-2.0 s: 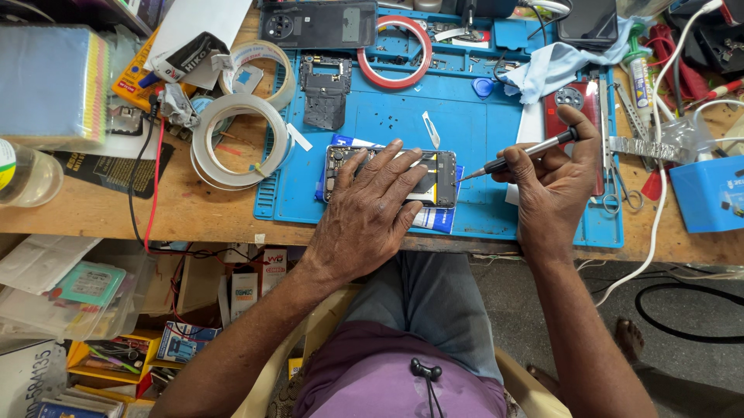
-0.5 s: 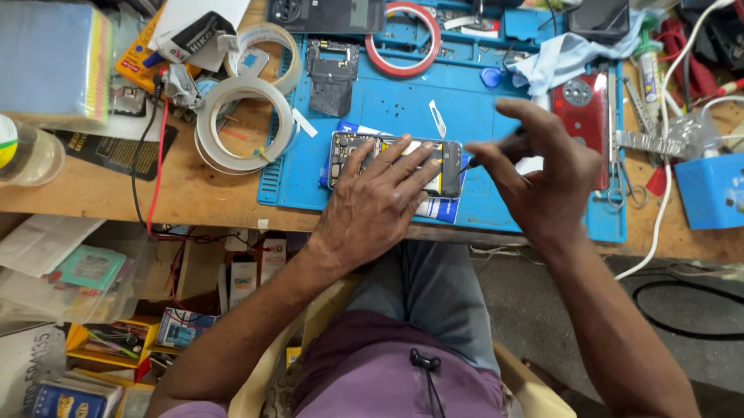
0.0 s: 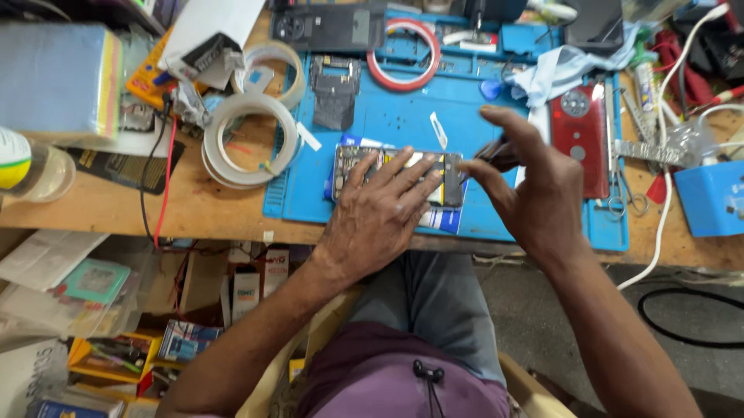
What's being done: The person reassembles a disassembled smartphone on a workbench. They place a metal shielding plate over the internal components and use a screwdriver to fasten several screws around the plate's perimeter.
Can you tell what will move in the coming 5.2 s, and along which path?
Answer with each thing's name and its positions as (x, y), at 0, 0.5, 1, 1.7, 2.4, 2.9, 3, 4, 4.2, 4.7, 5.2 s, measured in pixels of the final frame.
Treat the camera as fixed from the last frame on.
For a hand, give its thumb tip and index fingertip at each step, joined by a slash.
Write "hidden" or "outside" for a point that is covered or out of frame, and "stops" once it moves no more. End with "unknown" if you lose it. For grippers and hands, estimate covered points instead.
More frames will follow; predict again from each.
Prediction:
black and silver screwdriver: (493, 154) (475, 67) (477, 68) (534, 195) (532, 200) (500, 190) (483, 189) (503, 176) (499, 177) (516, 92) (427, 77)
left hand: (423, 207)/(437, 172) (416, 199)/(425, 165) (412, 198)/(417, 162) (418, 200)/(422, 174) (421, 205)/(431, 171) (424, 207)/(436, 173) (424, 207)/(436, 172) (418, 201)/(438, 168) (421, 202)/(438, 167) (421, 203)/(439, 168) (416, 199)/(426, 166)
right hand: (464, 165)/(495, 106) (465, 69)/(501, 17) (464, 69)/(507, 15) (521, 198)/(578, 170) (521, 202)/(580, 175) (468, 195)/(499, 151) (468, 208)/(474, 161) (477, 195)/(491, 141) (475, 192)/(476, 138) (503, 95)/(545, 40) (422, 76)/(440, 23)

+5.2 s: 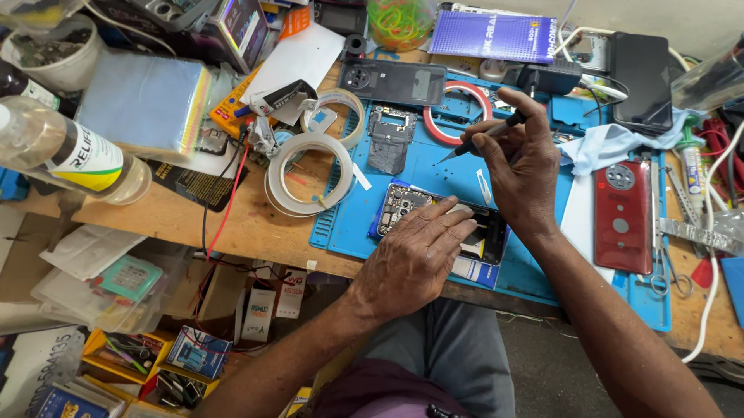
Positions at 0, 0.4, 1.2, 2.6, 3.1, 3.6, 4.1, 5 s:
black and silver screwdriver: (481, 138) (556, 154) (567, 193) (558, 192) (535, 201) (537, 202) (527, 201) (529, 203)
left hand: (458, 250)/(472, 220) (452, 248)/(470, 221) (461, 253)/(471, 227) (457, 255)/(471, 230) (463, 270)/(477, 224) (461, 269)/(474, 225) (460, 267)/(478, 223) (466, 269)/(489, 234)
right hand: (476, 136)/(501, 94) (548, 151)/(594, 119) (566, 178)/(606, 157) (549, 183)/(594, 160) (505, 206)/(533, 160) (503, 201)/(537, 157) (504, 219)/(518, 169) (504, 216)/(520, 167)

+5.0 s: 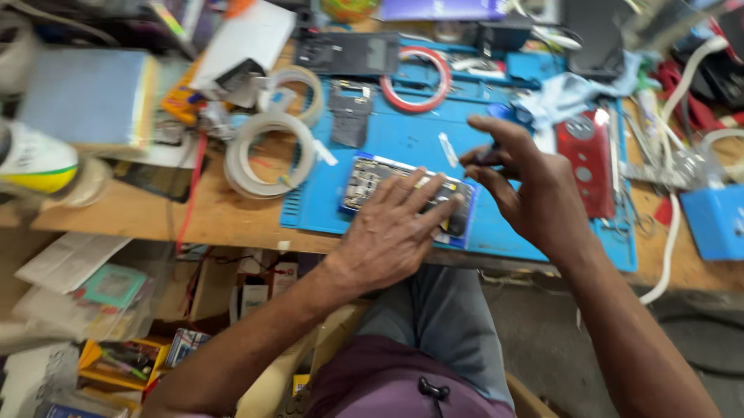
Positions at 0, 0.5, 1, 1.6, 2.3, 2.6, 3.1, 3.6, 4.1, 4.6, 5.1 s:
black and silver screwdriver: (485, 157) (451, 107) (470, 113) (448, 111) (532, 166) (531, 166) (533, 166) (494, 163) (492, 165) (506, 159) (498, 156)
right hand: (464, 174)/(472, 121) (448, 107)/(476, 52) (461, 113)/(504, 67) (439, 112)/(472, 58) (523, 160)/(570, 128) (521, 161)/(565, 128) (525, 163)/(572, 129) (483, 179)/(492, 133) (483, 172)/(487, 129) (487, 158)/(514, 108) (479, 168)/(500, 112)

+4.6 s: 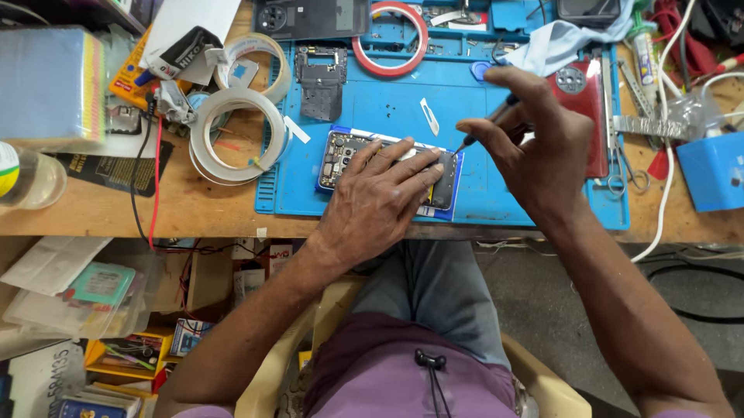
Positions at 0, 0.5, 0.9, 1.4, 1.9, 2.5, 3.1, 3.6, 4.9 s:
black and silver screwdriver: (488, 122) (479, 119) (475, 125) (479, 124) (468, 128) (466, 136) (464, 144) stops
dark metal shielding plate: (321, 84) (321, 84) (321, 84) (321, 84) (321, 84) (321, 84) (316, 79) (328, 77) (364, 100)
left hand: (426, 196)/(440, 167) (424, 195)/(440, 166) (426, 195)/(440, 168) (423, 197)/(439, 168) (426, 198)/(439, 168) (369, 178)/(364, 124) (308, 181)/(290, 153) (303, 178)/(286, 151) (365, 103)/(339, 42)
right hand: (470, 122)/(495, 63) (462, 134)/(480, 69) (468, 136)/(477, 80) (466, 130)/(491, 70) (455, 135)/(468, 76) (497, 124)/(515, 55) (328, 127)/(330, 97) (356, 116)/(355, 111) (403, 108)/(399, 94)

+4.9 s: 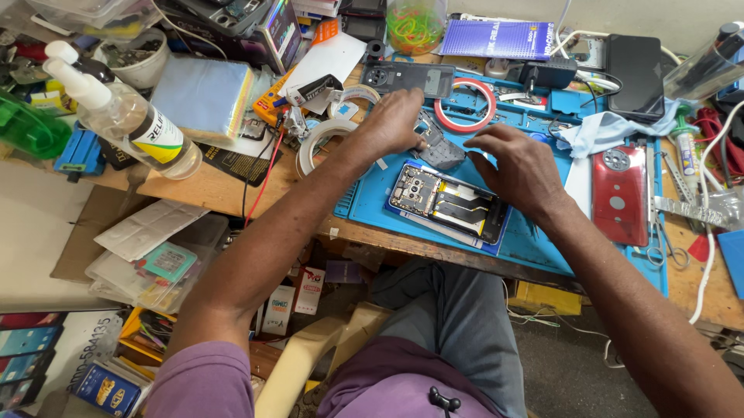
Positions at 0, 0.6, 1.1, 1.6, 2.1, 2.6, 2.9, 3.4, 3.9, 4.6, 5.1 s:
dark metal shielding plate: (436, 145) (468, 123) (444, 169) (423, 192) (420, 191) (429, 197) (439, 196) (430, 191) (442, 197) (469, 307) (500, 381)
left hand: (438, 147)/(426, 100) (471, 109)/(469, 93) (399, 140)/(403, 122) (394, 205)/(398, 184) (394, 204)/(401, 181) (392, 221)/(377, 183) (418, 217)/(415, 179) (415, 212)/(401, 162) (414, 182)/(415, 170) (451, 276)/(465, 268) (489, 336)/(501, 334)
right hand: (468, 157)/(466, 146) (465, 138)/(471, 113) (465, 182)/(463, 176) (449, 221)/(430, 206) (428, 229)/(431, 189) (437, 229)/(436, 166) (435, 222)/(442, 164) (428, 217)/(442, 176) (451, 169)/(445, 166) (487, 275)/(496, 272) (536, 338)/(525, 351)

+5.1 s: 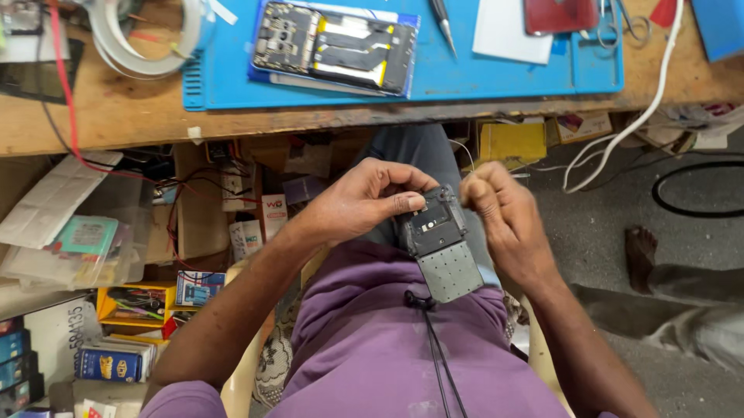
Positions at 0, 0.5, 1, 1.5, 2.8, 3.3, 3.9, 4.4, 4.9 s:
dark metal shielding plate: (441, 244) (453, 243) (444, 244) (437, 236) (404, 57) (325, 41) (319, 40) (314, 41) (303, 41)
left hand: (424, 200)/(440, 194) (446, 210)/(459, 200) (443, 211)/(455, 204) (437, 201)/(447, 191) (237, 95)/(234, 77) (245, 88)/(230, 55) (254, 95)/(255, 57) (267, 116)/(256, 61) (269, 80)/(267, 49)
right hand: (476, 186)/(470, 205) (490, 220)/(479, 210) (475, 224)/(475, 224) (462, 222)/(458, 222) (418, 41)/(418, 2) (321, 17)/outside (314, 33)/outside (314, 50)/(307, 4) (312, 94)/(314, 12)

